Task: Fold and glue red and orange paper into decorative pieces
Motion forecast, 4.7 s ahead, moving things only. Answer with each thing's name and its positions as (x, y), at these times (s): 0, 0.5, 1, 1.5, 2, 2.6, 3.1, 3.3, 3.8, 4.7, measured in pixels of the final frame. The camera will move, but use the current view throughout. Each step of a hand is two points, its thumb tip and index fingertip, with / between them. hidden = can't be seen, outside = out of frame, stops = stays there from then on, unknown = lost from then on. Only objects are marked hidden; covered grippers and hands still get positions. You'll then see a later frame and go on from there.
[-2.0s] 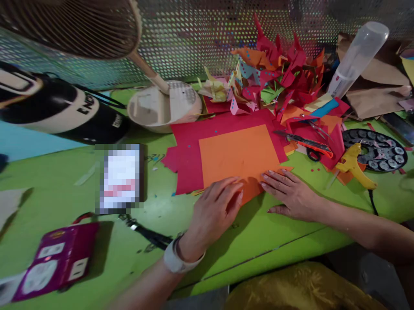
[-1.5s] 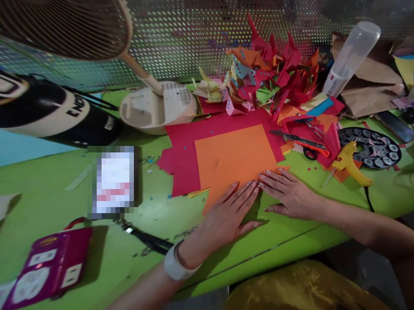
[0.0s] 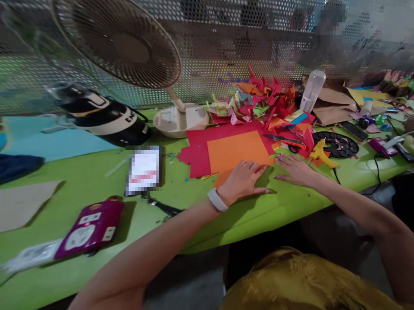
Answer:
orange folded paper sheet: (243, 167) (243, 169) (243, 171) (243, 165) (238, 139) (240, 140) (234, 134) (235, 124) (243, 175) (246, 166)
left hand: (272, 192)/(266, 166) (236, 218)/(240, 189) (231, 218)/(234, 191) (236, 183)/(233, 158) (229, 154)/(231, 149) (226, 141)/(228, 140) unknown
right hand: (275, 177)/(273, 159) (274, 178)/(273, 159) (269, 164)/(270, 155) (269, 164)/(273, 164) (269, 155)/(275, 155) (257, 161)/(258, 157) (256, 170)/(251, 160) (254, 160)/(253, 156) (265, 159)/(252, 157) (266, 164)/(257, 165)

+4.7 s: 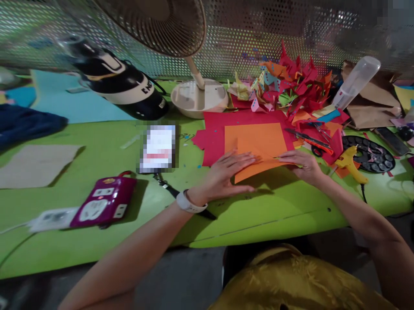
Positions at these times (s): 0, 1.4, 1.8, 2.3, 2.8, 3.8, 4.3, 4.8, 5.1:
orange folded paper sheet: (264, 164) (268, 153) (267, 161) (266, 155) (263, 154) (267, 152) stops
left hand: (252, 188)/(258, 162) (266, 178)/(270, 162) (253, 189)/(261, 178) (251, 166)/(249, 167) (252, 160)/(249, 162) (266, 200)/(268, 165) stops
right hand: (285, 165)/(275, 165) (282, 166)/(276, 165) (281, 175)/(275, 174) (277, 163)/(279, 163) (274, 177)/(267, 165) (272, 181)/(266, 167) (279, 170)/(272, 157) (270, 183)/(266, 160) (265, 194)/(261, 168)

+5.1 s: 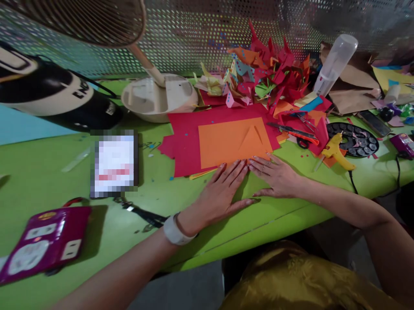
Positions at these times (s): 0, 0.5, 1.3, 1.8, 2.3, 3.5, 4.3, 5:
orange folded paper sheet: (250, 150) (251, 150) (256, 159) (255, 159) (255, 159) (257, 158) (252, 157) (253, 156)
left hand: (252, 203)/(250, 166) (253, 202)/(251, 165) (252, 206)/(258, 173) (252, 205)/(259, 172) (253, 210)/(259, 173) (255, 210)/(259, 173) (251, 180)/(246, 168) (264, 175)/(250, 182)
right hand: (253, 196)/(247, 169) (263, 163)/(262, 145) (261, 163)/(255, 147) (260, 164)/(254, 147) (261, 163)/(255, 146) (276, 169)/(267, 143) (262, 171)/(261, 144) (261, 172)/(260, 145)

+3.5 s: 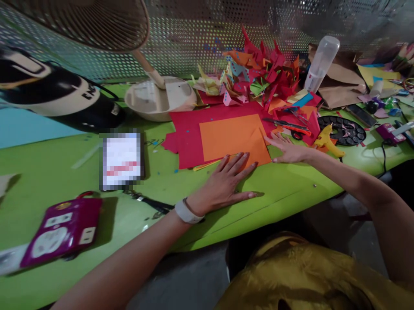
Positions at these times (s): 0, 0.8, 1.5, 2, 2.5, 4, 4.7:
orange folded paper sheet: (254, 151) (250, 150) (251, 149) (247, 153) (248, 151) (234, 141) (233, 137)
orange and black utility knife: (289, 127) (289, 127) (289, 127) (289, 127) (281, 123) (270, 132) (272, 138)
left hand: (255, 197)/(257, 164) (250, 167)/(244, 159) (262, 165)/(249, 172) (238, 175)/(219, 183) (243, 160)/(233, 151) (221, 146)/(217, 146) (246, 170)/(241, 146)
right hand: (273, 161)/(263, 137) (260, 163)/(258, 139) (259, 164)/(257, 140) (260, 163)/(259, 139) (275, 132)/(272, 122) (276, 134)/(269, 129) (277, 140)/(270, 135)

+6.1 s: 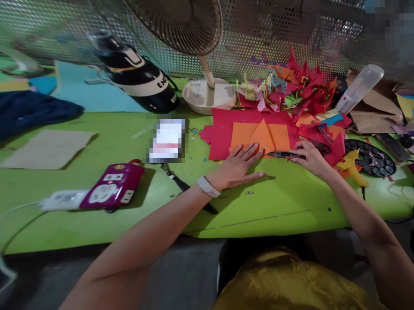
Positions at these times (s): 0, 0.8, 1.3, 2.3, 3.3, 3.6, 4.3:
orange and black utility knife: (287, 154) (285, 154) (283, 154) (277, 153) (275, 156) (273, 156) (266, 159)
left hand: (265, 175)/(265, 149) (264, 175)/(263, 148) (258, 162)/(261, 146) (246, 150)/(247, 146) stops
right hand: (290, 158)/(284, 153) (288, 157)/(282, 151) (287, 157)/(280, 152) (281, 155)/(276, 151) (280, 159)/(273, 154) (279, 159)/(272, 155) (274, 162)/(267, 157)

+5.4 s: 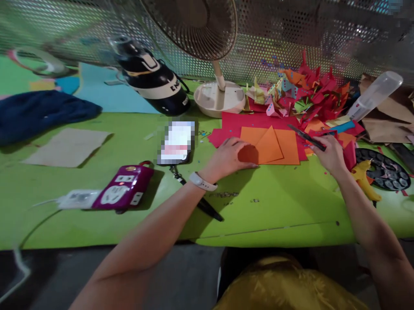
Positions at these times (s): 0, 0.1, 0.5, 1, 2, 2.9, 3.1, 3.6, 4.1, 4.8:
orange folded paper sheet: (266, 148) (266, 147) (264, 148) (274, 159) (264, 153) (271, 160) (280, 173) (277, 171) (271, 172) (275, 171)
orange and black utility knife: (310, 139) (310, 142) (304, 144) (310, 148) stops
small orange paper rectangle: hidden hidden hidden (291, 167) (312, 135) (315, 138) stops
left hand: (258, 165)/(251, 146) (257, 163)/(250, 147) (253, 157)/(249, 146) (268, 178)/(269, 167) (270, 175)/(272, 172) (260, 169)/(268, 168) (267, 180)/(274, 180) (272, 177)/(268, 180) (259, 176)/(252, 179) (282, 217)/(284, 176)
right hand: (309, 144)/(308, 138) (310, 145)/(309, 141) (297, 150)/(297, 136) (292, 162)/(289, 160) (329, 130)/(343, 120) (300, 173)/(293, 173) (301, 186)/(294, 175) (286, 178)/(286, 180) stops

